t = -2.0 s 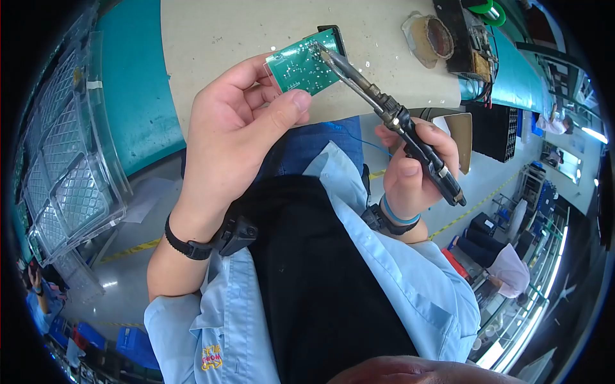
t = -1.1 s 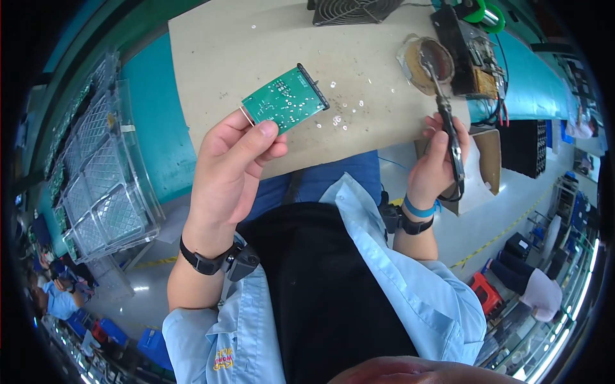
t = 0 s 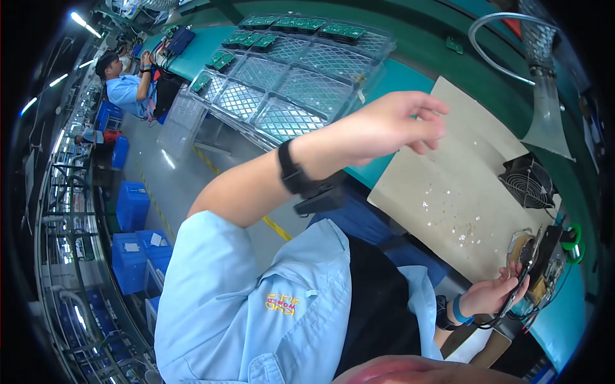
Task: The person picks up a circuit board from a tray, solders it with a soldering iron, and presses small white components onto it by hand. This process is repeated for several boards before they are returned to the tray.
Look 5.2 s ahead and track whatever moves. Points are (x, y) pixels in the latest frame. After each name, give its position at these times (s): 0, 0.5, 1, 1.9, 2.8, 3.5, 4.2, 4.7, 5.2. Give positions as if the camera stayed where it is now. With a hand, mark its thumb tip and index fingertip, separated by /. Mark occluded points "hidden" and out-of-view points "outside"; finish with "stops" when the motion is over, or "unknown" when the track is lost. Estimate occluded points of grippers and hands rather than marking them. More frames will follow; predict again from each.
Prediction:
soldering iron: (524, 274) (513, 243) (507, 227) (505, 233) (514, 228) (520, 227) (521, 240) (518, 238) (517, 234)
green circuit board: hidden hidden hidden hidden hidden (275, 30) (271, 31) (313, 22) (444, 116)
green circuit board: hidden hidden hidden hidden hidden (278, 30) (274, 31) (318, 26) (454, 145)
green circuit board: hidden hidden hidden hidden hidden (268, 35) (264, 36) (303, 28) hidden
left hand: (442, 132)/(445, 115) (254, 63)/(255, 51) (234, 72)/(233, 56) (195, 80)/(188, 69) (229, 50)/(222, 42) (269, 41)/(265, 25) (264, 42)/(261, 26) (312, 35)/(315, 16) (434, 138)/(448, 102)
right hand: (516, 281)/(527, 274) (506, 248)/(517, 243) (500, 229)/(510, 229) (499, 237)/(510, 237) (506, 235)/(516, 235) (513, 236)/(524, 232) (512, 251)/(524, 246) (511, 247)/(522, 243) (509, 244)/(522, 241)

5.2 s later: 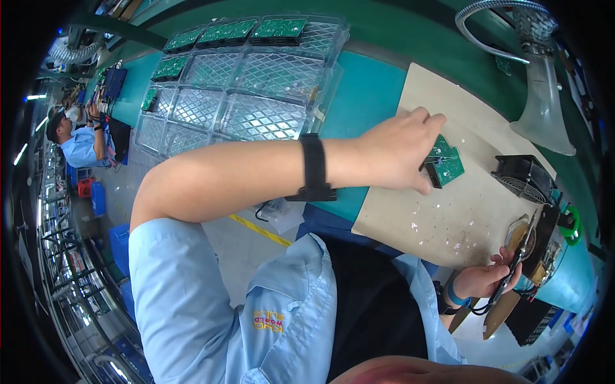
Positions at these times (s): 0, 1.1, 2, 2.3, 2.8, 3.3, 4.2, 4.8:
soldering iron: (517, 257) (521, 262) (464, 294) (458, 293) (454, 289) (469, 292) (492, 265) (496, 261)
green circuit board: hidden (341, 31) (453, 236) (451, 240) (446, 238) (443, 233) (468, 258) (473, 261)
green circuit board: (446, 168) (461, 166) stops
left hand: (423, 178)/(437, 123) (335, 59)/(338, 10) (429, 264)/(461, 210) (429, 268)/(460, 216) (423, 266)/(454, 215) (421, 261)/(450, 209) (449, 276)/(477, 244) (455, 278)/(484, 252)
right hand: (508, 271)/(521, 263) (511, 276)/(522, 271) (448, 325)/(473, 306) (440, 318)/(464, 304) (437, 315)/(463, 299) (452, 326)/(476, 306) (465, 272)/(479, 282) (466, 268)/(483, 277)

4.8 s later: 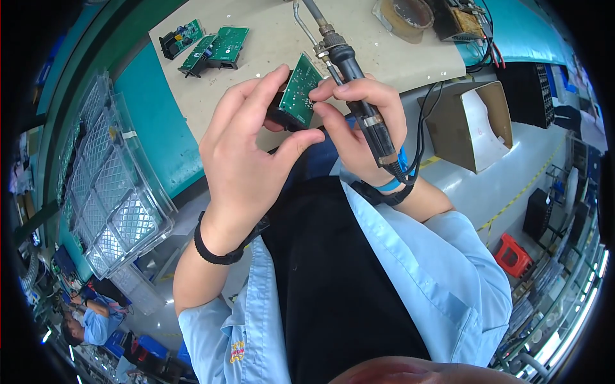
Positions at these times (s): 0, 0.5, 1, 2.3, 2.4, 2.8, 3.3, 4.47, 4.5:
soldering iron: (339, 56) (351, 53) (396, 47) (352, 55) (345, 56) (344, 58) (380, 48) (417, 23) (414, 19)
green circuit board: (300, 92) (313, 89) (311, 106) (325, 119) (323, 123) (327, 122) (345, 107) (148, 76) (134, 76)
right hand: (322, 109)/(340, 89) (330, 105)/(352, 84) (341, 102)/(399, 63) (334, 167)/(369, 73) (333, 171)/(365, 80) (348, 169)/(366, 74) (367, 139)/(396, 58) (373, 102)/(417, 32) (380, 100)/(420, 32)

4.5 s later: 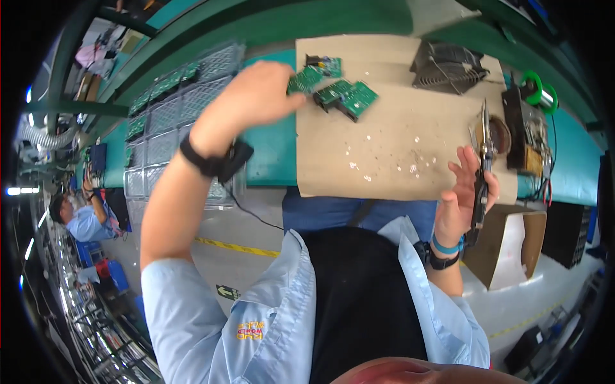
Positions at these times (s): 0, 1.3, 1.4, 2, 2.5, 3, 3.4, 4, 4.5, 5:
soldering iron: (485, 161) (449, 152) (446, 154) (430, 171) (428, 168) (426, 166) (447, 165) (448, 171) (441, 170) (449, 167)
green circuit board: (332, 94) (392, 175) (400, 188) (404, 206) (394, 203) (400, 201) (422, 196) (422, 200) (419, 200) (418, 194)
left hand: (298, 99)/(289, 78) (379, 199)/(392, 157) (388, 209)/(402, 169) (382, 212)/(396, 203) (374, 208)/(387, 207) (374, 185)/(378, 185) (358, 163)/(358, 161) (358, 161)/(360, 159) (356, 164)/(355, 161) (366, 171)/(368, 168)
right hand: (446, 199)/(486, 169) (415, 218)/(455, 164) (418, 217)/(452, 165) (427, 225)/(441, 178) unknown

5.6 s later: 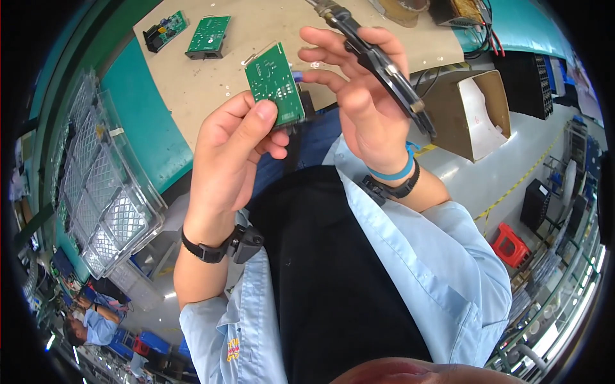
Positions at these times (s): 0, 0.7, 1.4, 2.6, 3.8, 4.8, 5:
soldering iron: (350, 27) (333, 37) (356, 65) (308, 113) stops
green circuit board: (275, 86) (287, 115) (198, 102) (195, 110) hidden (199, 109) (198, 109)
left hand: (275, 102)/(289, 103) (299, 143)/(307, 133) (185, 117)/(182, 84) (192, 130)/(182, 94) unknown
right hand: (354, 96)/(362, 25) (351, 106)/(354, 32) (407, 124)/(396, 56) (320, 167)/(344, 106) (325, 173)/(350, 108) (321, 174)/(343, 109) (321, 177)/(343, 111)

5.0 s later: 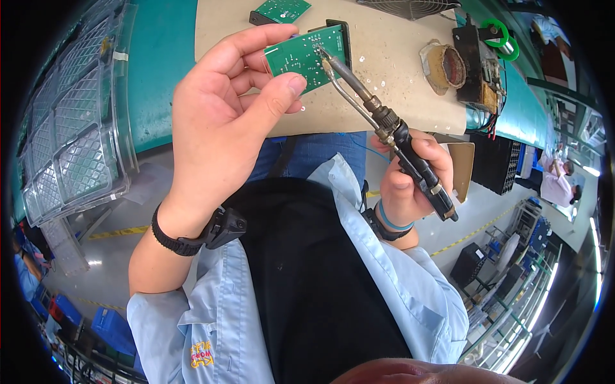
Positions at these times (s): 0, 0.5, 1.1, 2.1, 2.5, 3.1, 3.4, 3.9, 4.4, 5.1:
soldering iron: (392, 128) (389, 131) (401, 135) (400, 131) (432, 131) (469, 132) (471, 118) (482, 116) (482, 120) (473, 120)
green circuit board: (307, 58) (306, 54) (304, 49) (307, 38) (310, 37) (294, 28) (296, 22) outside hidden hidden
right hand: (387, 185)/(418, 137) (387, 189)/(410, 142) (388, 192)/(420, 153) (395, 195)/(426, 148) unknown

